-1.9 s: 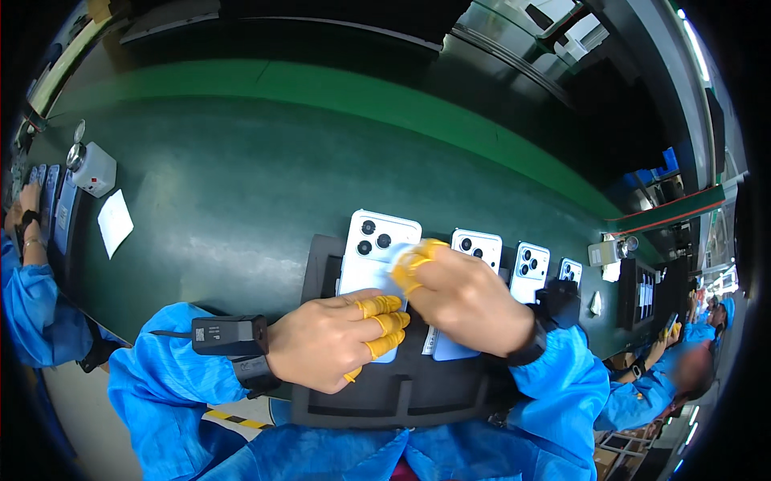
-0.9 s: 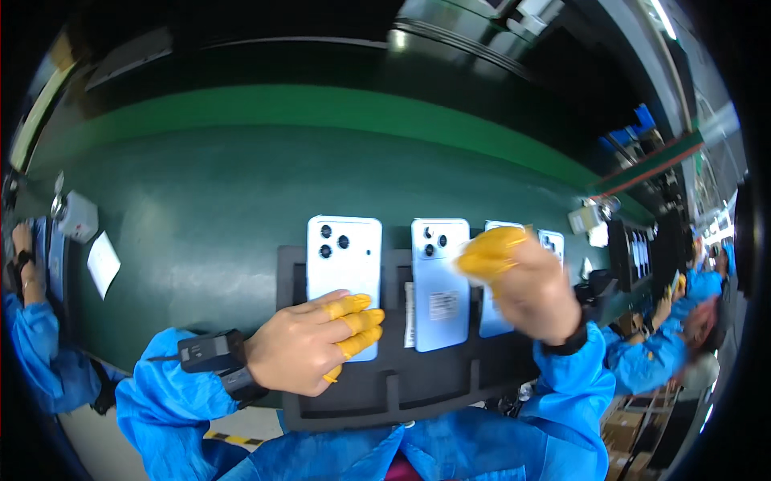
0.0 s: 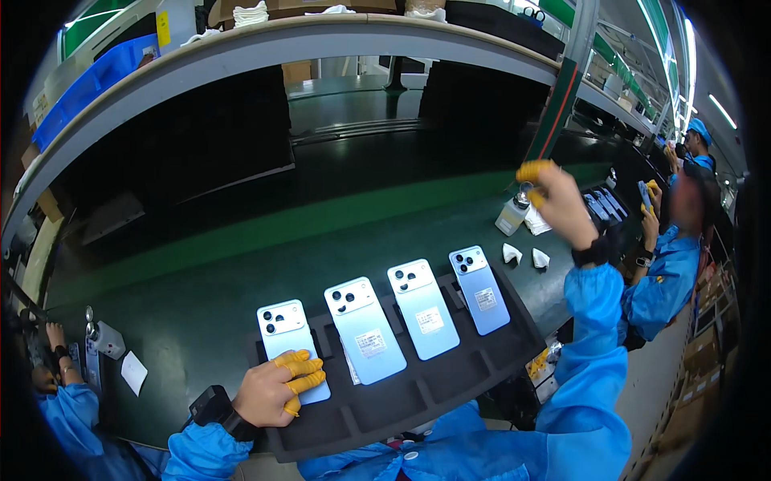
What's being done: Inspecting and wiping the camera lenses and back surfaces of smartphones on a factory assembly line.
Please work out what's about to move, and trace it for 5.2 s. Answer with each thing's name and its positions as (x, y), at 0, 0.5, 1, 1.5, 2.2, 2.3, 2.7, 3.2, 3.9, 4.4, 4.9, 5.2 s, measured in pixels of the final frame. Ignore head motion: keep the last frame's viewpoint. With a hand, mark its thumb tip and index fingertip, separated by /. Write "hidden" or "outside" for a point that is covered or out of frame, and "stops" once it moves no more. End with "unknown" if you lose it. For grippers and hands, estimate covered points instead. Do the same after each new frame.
folded white cleaning cloth: hidden hidden (563, 178) (527, 195) (456, 294) (444, 296) (451, 305) (451, 313) (464, 307) (441, 297) (467, 315) (447, 310)
left hand: (290, 395)/(320, 374) (298, 405)/(328, 382) (291, 439)/(305, 415) (263, 444)/(266, 428) (436, 398)/(456, 370) (439, 399)/(459, 369) (443, 392)/(460, 365) stops
right hand: (534, 194)/(523, 177) (436, 12)/outside (572, 178)/(561, 175) (534, 203)/(529, 197) (469, 301)/(461, 287) (459, 307)/(449, 293) (465, 318)/(455, 301) (463, 327)/(464, 317) (476, 318)/(470, 305) (461, 313)/(447, 300) (478, 323)/(471, 312) (468, 322)/(453, 307)

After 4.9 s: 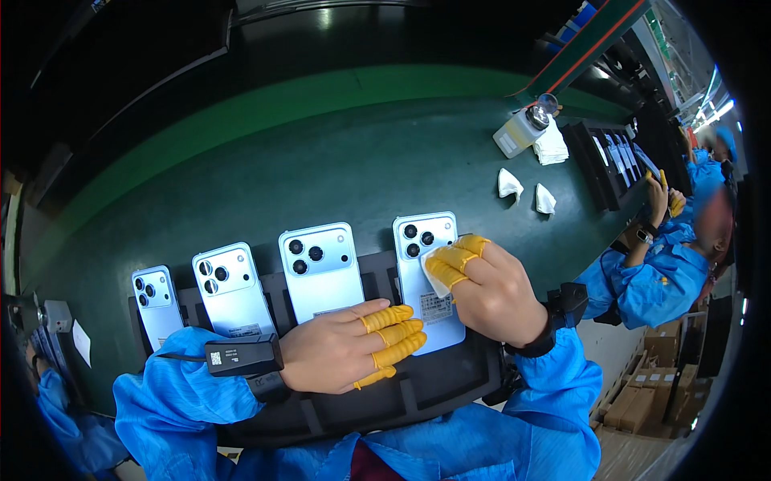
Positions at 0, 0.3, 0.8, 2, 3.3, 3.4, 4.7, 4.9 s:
folded white cleaning cloth: (436, 272) (409, 261) (435, 281) (342, 278) (337, 282) (325, 282) (336, 293) (266, 285)
right hand: (450, 284)/(443, 269) (436, 281)/(418, 260) (450, 294)/(440, 275) (375, 300)/(353, 288) (362, 296)/(348, 284) (349, 294)/(337, 284) (370, 308)/(338, 293) (297, 299)/(273, 285)

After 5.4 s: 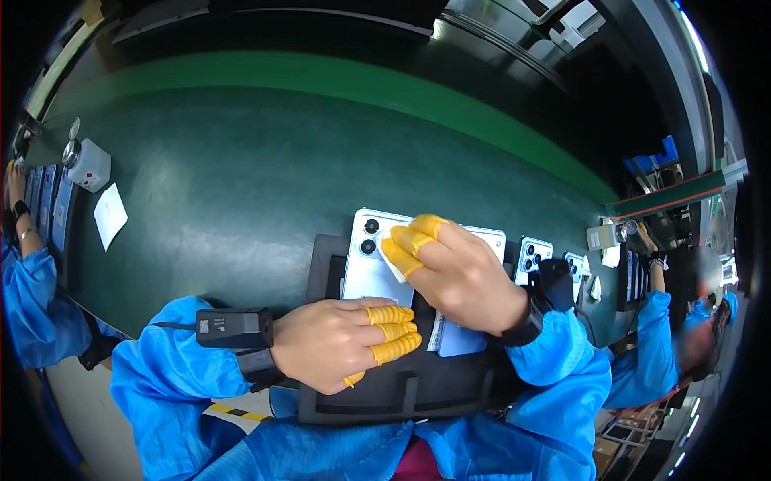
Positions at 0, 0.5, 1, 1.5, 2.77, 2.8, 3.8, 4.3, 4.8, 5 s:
folded white cleaning cloth: (394, 254) (366, 259) (357, 246) (366, 232) (402, 281) (406, 284) (408, 283) (361, 255) (429, 285) (472, 293)
left hand: (354, 366)/(417, 342) (354, 364)/(408, 342) (356, 364)/(407, 342) (362, 358)/(420, 341) (348, 359)/(395, 340) (348, 358)/(396, 340) (357, 358)/(407, 345) (355, 363)/(395, 343) (360, 358)/(410, 343) (353, 350)/(410, 336)
right hand: (414, 278)/(397, 257) (407, 302)/(396, 287) (393, 289)/(375, 267) (393, 255)/(379, 234) (423, 306)/(413, 293) (429, 308)/(418, 294) (438, 309)/(416, 282) (394, 303)/(385, 286) (448, 311)/(442, 295) (492, 312)/(487, 296)

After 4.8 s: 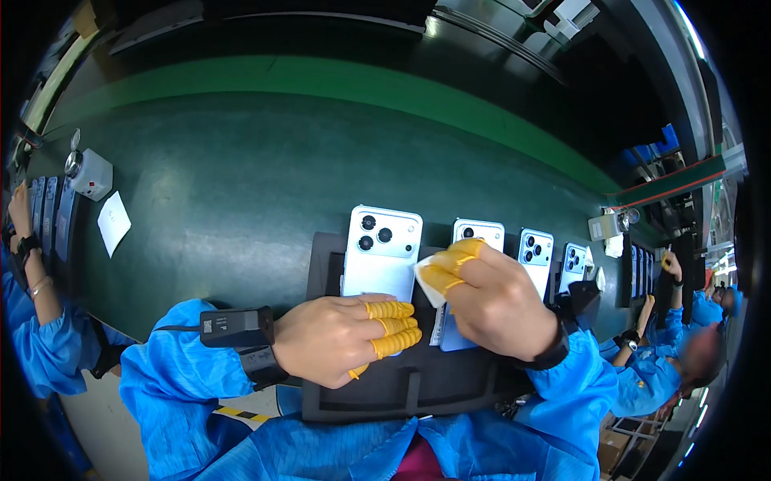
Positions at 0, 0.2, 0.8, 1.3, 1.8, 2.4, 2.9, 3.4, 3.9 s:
light blue smartphone: (379, 278) (379, 278) (379, 278) (379, 278) (379, 278) (394, 288) (417, 358) (387, 332) (236, 208)
light blue smartphone: (572, 271) (572, 271) (572, 271) (572, 271) (561, 288) (602, 334) (601, 332) (597, 324) (623, 304)
folded white cleaning cloth: (430, 279) (474, 286) hidden hidden hidden hidden hidden hidden hidden
left hand: (364, 355)/(414, 338) (357, 347)/(414, 332) (353, 332)/(405, 317) (347, 332)/(399, 313) (365, 287)/(404, 262) (431, 279)/(432, 187) (429, 384)/(448, 320) (399, 360)/(433, 306) (156, 224)/(211, 164)
right hand: (451, 305)/(444, 289) (495, 305)/(489, 289) unknown

